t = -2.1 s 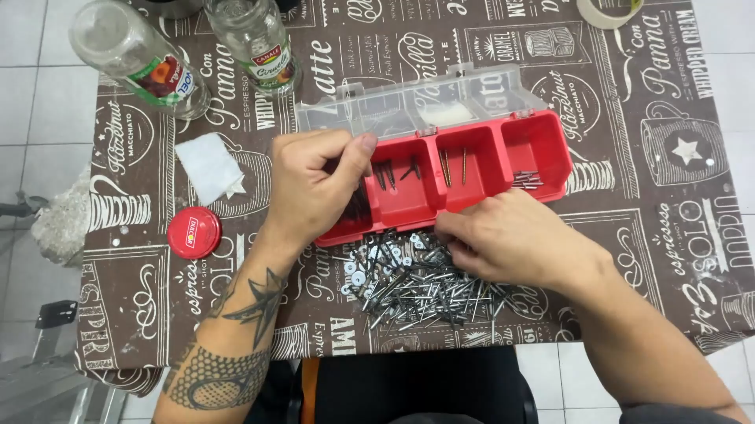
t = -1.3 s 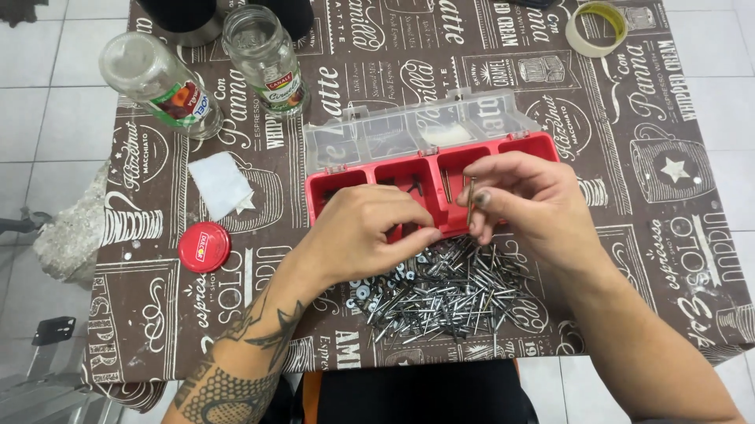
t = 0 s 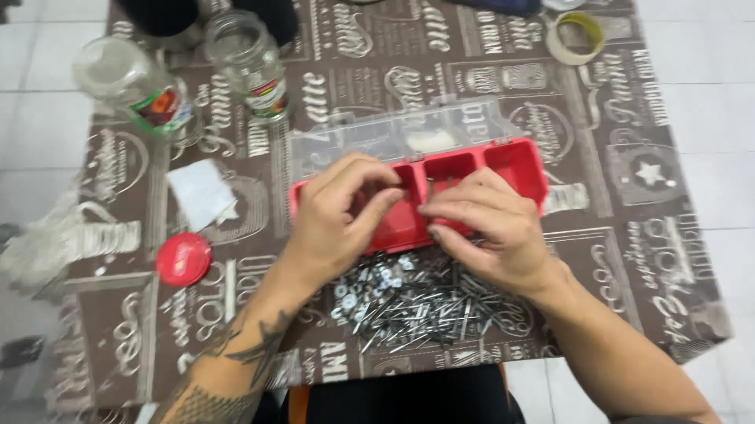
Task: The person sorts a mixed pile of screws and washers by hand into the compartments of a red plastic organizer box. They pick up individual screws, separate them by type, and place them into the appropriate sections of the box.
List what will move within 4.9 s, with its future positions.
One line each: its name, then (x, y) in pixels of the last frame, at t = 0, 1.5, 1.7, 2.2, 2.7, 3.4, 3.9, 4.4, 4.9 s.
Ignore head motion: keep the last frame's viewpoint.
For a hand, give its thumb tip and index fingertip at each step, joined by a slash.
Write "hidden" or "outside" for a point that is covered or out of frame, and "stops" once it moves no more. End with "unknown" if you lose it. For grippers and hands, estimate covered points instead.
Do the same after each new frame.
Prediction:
left hand: (400, 188)/(399, 181) (375, 178)/(374, 181) stops
right hand: (427, 224)/(419, 211) (465, 213)/(447, 178) (476, 213)/(440, 177) (472, 225)/(449, 176) (474, 219)/(461, 158) (472, 216)/(451, 161) (469, 214)/(447, 162) (484, 216)/(441, 167) (485, 220)/(447, 165)

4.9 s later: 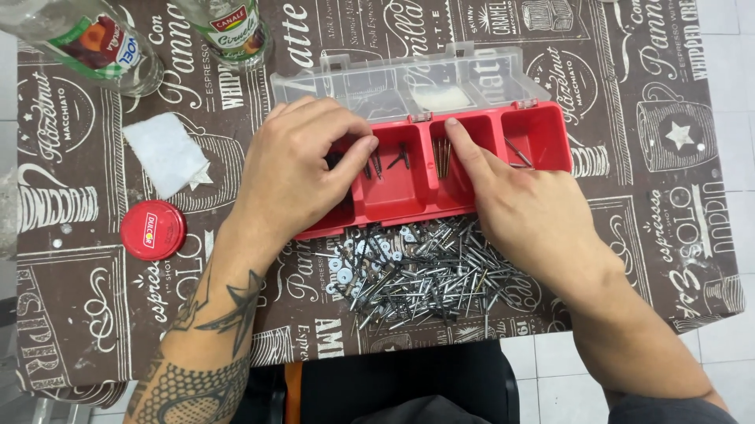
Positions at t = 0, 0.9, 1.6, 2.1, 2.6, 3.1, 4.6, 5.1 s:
left hand: (372, 141)/(367, 142) (379, 153)/(386, 130) (359, 127)/(369, 100) (360, 128)/(367, 101) (359, 129)/(368, 102) (359, 131)/(369, 104) (369, 141)/(378, 123) (370, 141)/(380, 122)
right hand: (497, 188)/(456, 123) (463, 179)/(443, 128) (388, 213)/(379, 145) (381, 218)/(396, 141) (381, 225)/(378, 149) (379, 236)/(375, 153) (388, 276)/(378, 270) (375, 311)/(376, 296)

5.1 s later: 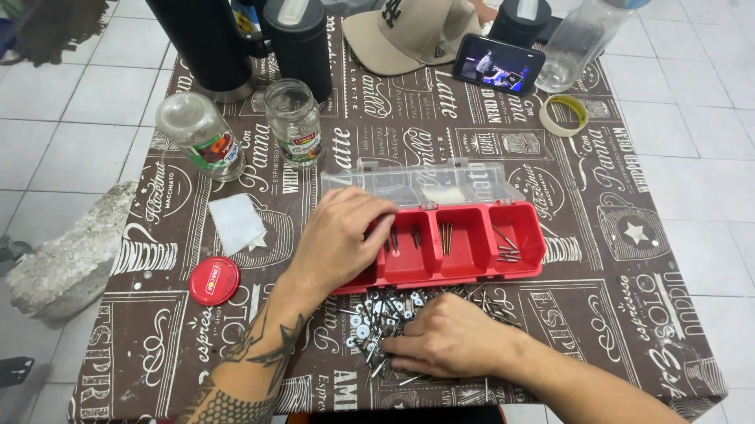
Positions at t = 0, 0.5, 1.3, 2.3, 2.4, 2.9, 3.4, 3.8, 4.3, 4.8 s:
short black screw: hidden hidden hidden (428, 261) (428, 261) (428, 258) (429, 254) (432, 256) (420, 265) (403, 236)
left hand: (393, 223)/(401, 210) (393, 224)/(401, 211) (405, 243)/(417, 234) (423, 272)/(430, 260) (423, 270)/(432, 257) (421, 267)/(429, 264) (414, 262)/(425, 257) (419, 265)/(428, 260) (417, 258)/(427, 251) (385, 213)/(389, 209)
right hand: (389, 362)/(389, 351) (397, 344)/(402, 341) (404, 318)/(401, 307) (441, 264)/(433, 258) (441, 264)/(433, 258) (439, 266)/(430, 252) (440, 264)/(434, 251) (442, 259)/(436, 247) (429, 287)/(418, 277) (418, 259)/(425, 262)

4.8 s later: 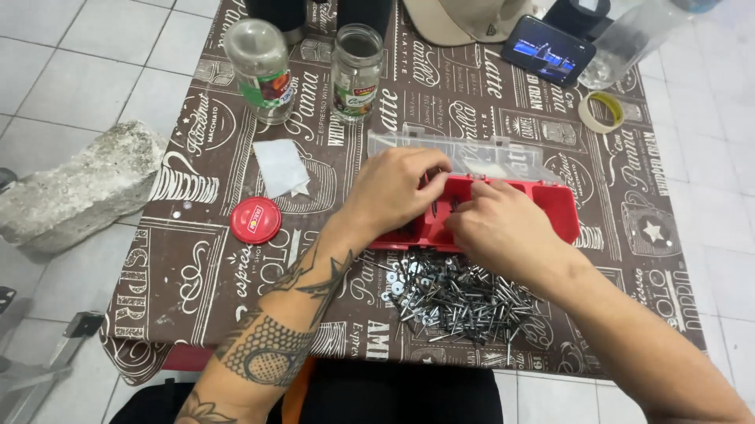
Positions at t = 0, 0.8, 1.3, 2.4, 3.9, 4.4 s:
thin black screw: hidden hidden hidden hidden (483, 219) (477, 237)
left hand: (448, 177)/(450, 174) (446, 181)/(446, 180) (445, 180)/(448, 177) (443, 176)/(447, 180) (475, 234)/(485, 239) (473, 255)/(475, 258)
right hand: (464, 228)/(469, 232) (472, 220)/(467, 214) (479, 216)/(461, 197) (480, 273)/(430, 263) (494, 215)/(497, 211) (483, 228)/(480, 228)

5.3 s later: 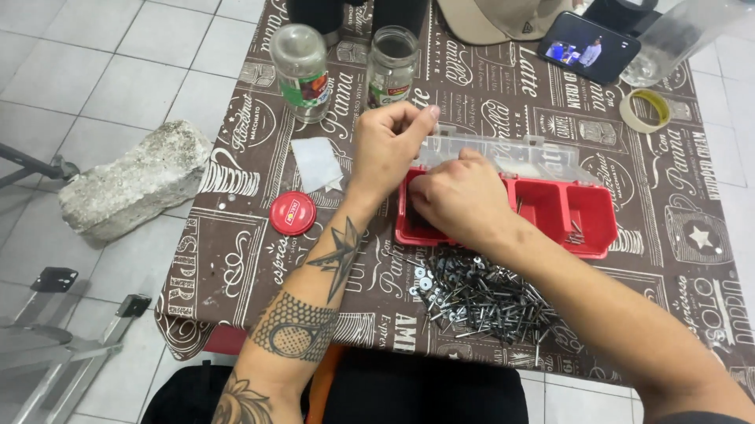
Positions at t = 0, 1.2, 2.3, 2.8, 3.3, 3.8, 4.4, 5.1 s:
long dark screw: hidden hidden (501, 198) (497, 210) (470, 213) (450, 209) (428, 204) hidden
left hand: (435, 109)/(434, 131) (479, 144)/(465, 167) (499, 202)/(505, 200) (491, 216)/(495, 224) (456, 136)/(456, 143) (430, 104)/(433, 112) (439, 109)/(442, 117) (485, 164)/(477, 169)
right hand: (417, 195)/(426, 197) (465, 265)/(436, 268) (502, 209)/(507, 185) (501, 210)/(497, 204) (486, 201)/(483, 198) (424, 189)/(439, 193) (459, 184)/(456, 174) (460, 275)/(455, 271)

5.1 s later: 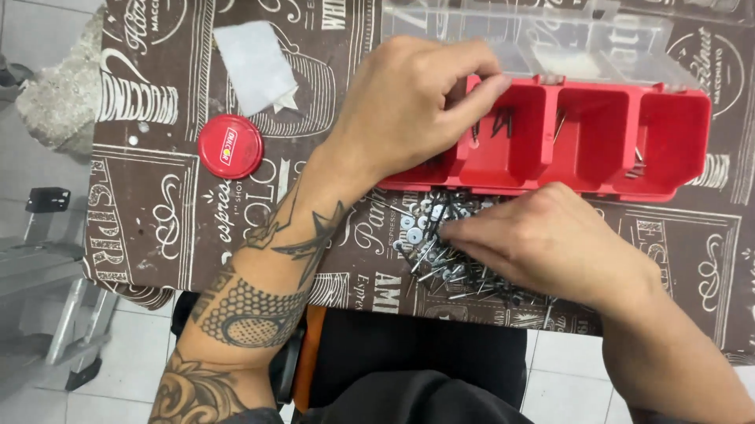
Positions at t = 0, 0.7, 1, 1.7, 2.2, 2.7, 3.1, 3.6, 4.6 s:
long black screw: hidden (558, 154) (566, 138) (533, 131) (532, 150) (500, 144) (492, 146) (481, 148) hidden
left hand: (504, 79)/(489, 88) (537, 134)/(524, 152) (534, 146)/(530, 154) (526, 126)/(539, 129) (531, 152)/(548, 142) (515, 98)/(531, 101) (473, 44)/(487, 43) (441, 13)/(457, 7) outside
right hand: (454, 242)/(447, 234) (563, 159)/(561, 147) (563, 140)/(572, 130) (520, 149)/(540, 141) (531, 139)/(551, 131) (524, 130)/(520, 129) (499, 146)/(509, 158) (493, 157)/(490, 149) (432, 113)/(441, 110)

